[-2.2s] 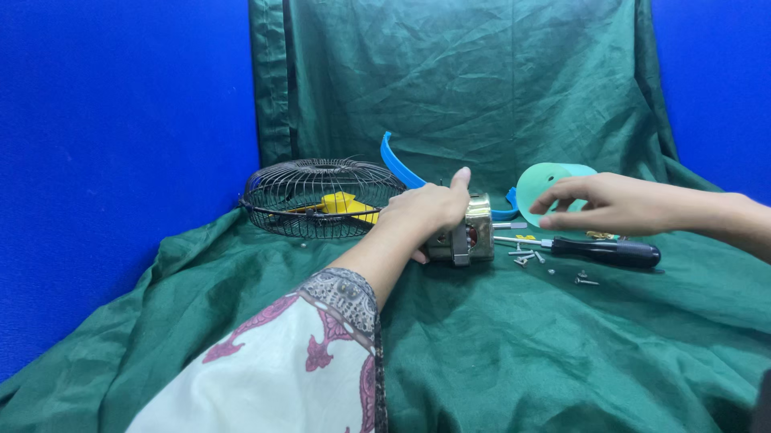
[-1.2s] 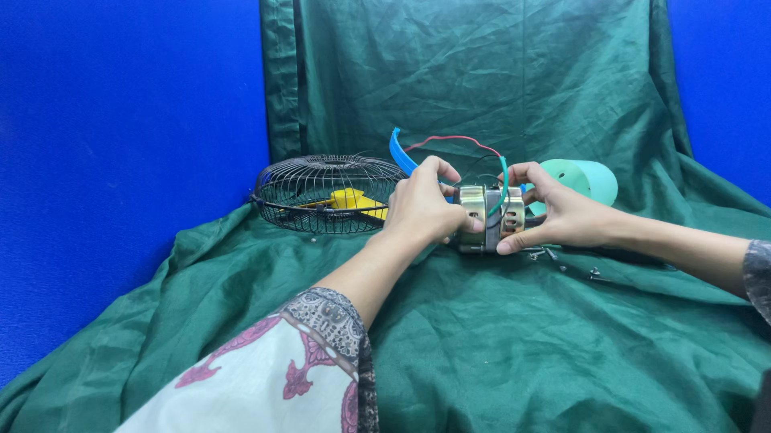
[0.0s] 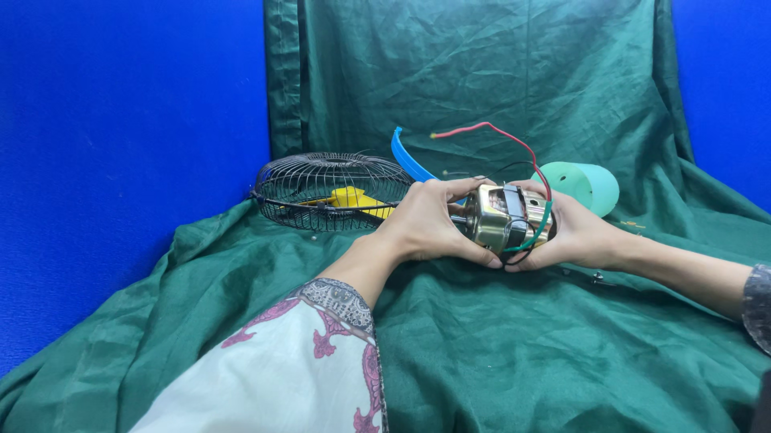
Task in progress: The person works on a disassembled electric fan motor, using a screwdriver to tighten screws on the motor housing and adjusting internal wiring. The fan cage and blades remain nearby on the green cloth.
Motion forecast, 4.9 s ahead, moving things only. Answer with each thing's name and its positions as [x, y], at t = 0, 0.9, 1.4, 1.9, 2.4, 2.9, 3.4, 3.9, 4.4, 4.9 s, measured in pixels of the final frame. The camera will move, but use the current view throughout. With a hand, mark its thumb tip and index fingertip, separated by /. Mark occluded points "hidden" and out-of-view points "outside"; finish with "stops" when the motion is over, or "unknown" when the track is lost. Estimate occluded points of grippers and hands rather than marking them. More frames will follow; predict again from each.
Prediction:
brass-colored fan motor with wires: [508, 220] [505, 224] [502, 220] [503, 229] [496, 217] [492, 215] [486, 224] stops
left hand: [494, 266]/[498, 196] [490, 266]/[500, 210] [512, 272]/[460, 176] [527, 259]/[524, 203] [498, 267]/[518, 270] [509, 266]/[540, 240] [471, 217]/[456, 189] [465, 223]/[467, 184] [464, 246]/[457, 193] [483, 243]/[477, 178]
right hand: [517, 269]/[498, 198] [518, 273]/[495, 205] [514, 251]/[494, 202] [545, 224]/[527, 232] [552, 200]/[544, 194] [530, 215]/[520, 198] [521, 215]/[511, 199] [523, 210]/[503, 196] [523, 212]/[499, 188] [511, 218]/[504, 198]

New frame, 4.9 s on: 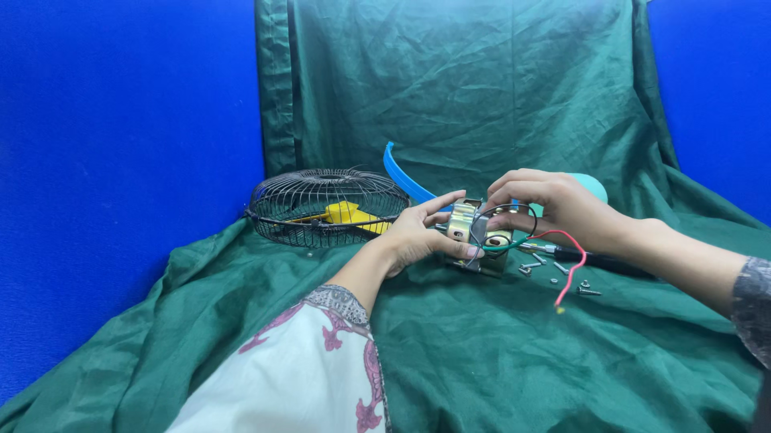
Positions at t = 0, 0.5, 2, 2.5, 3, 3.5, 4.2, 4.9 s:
brass-colored fan motor with wires: [479, 236] [482, 237] [458, 231] [484, 237] [478, 231] [476, 233] stops
left hand: [473, 257]/[465, 191] [435, 272]/[497, 185] [468, 268]/[472, 201] [517, 257]/[490, 193] [519, 239]/[468, 193] [510, 242]/[464, 193] [504, 251]/[468, 195] [505, 248]/[472, 200]
right hand: [499, 231]/[491, 212] [533, 234]/[534, 233] [512, 235]/[502, 223] [503, 205]/[490, 193] [507, 206]/[495, 198] [503, 216]/[491, 201] [495, 211]/[487, 200] [506, 224]/[494, 210]

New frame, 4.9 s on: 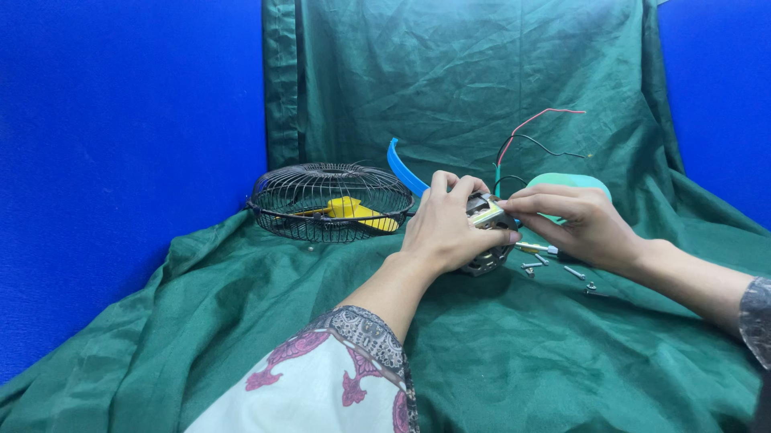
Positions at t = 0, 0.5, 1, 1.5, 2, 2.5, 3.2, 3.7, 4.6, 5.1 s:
right hand: [519, 221]/[507, 205] [517, 208]/[505, 198] [515, 208]/[503, 197] [516, 211]/[506, 198] [521, 212]/[508, 206] [516, 201]/[505, 203] [512, 209]/[502, 197] stops

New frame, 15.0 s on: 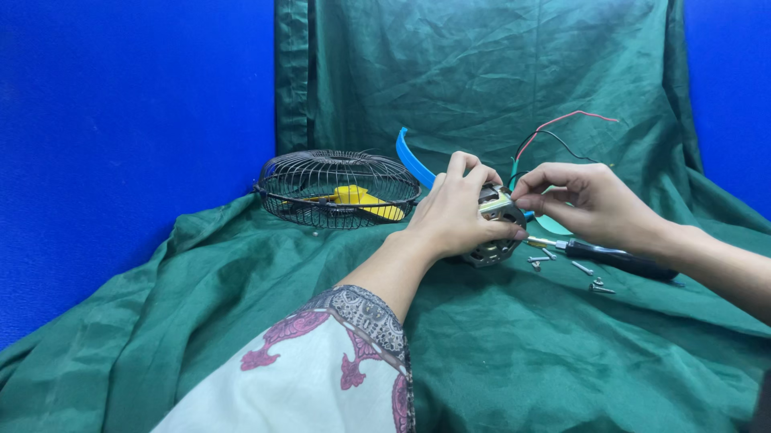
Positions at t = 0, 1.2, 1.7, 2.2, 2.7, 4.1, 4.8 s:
right hand: [530, 205]/[517, 199] [524, 200]/[548, 184] [527, 207]/[515, 199] [532, 214]/[519, 199] [527, 193]/[520, 203] [524, 197]/[514, 201] [524, 193]/[522, 208]

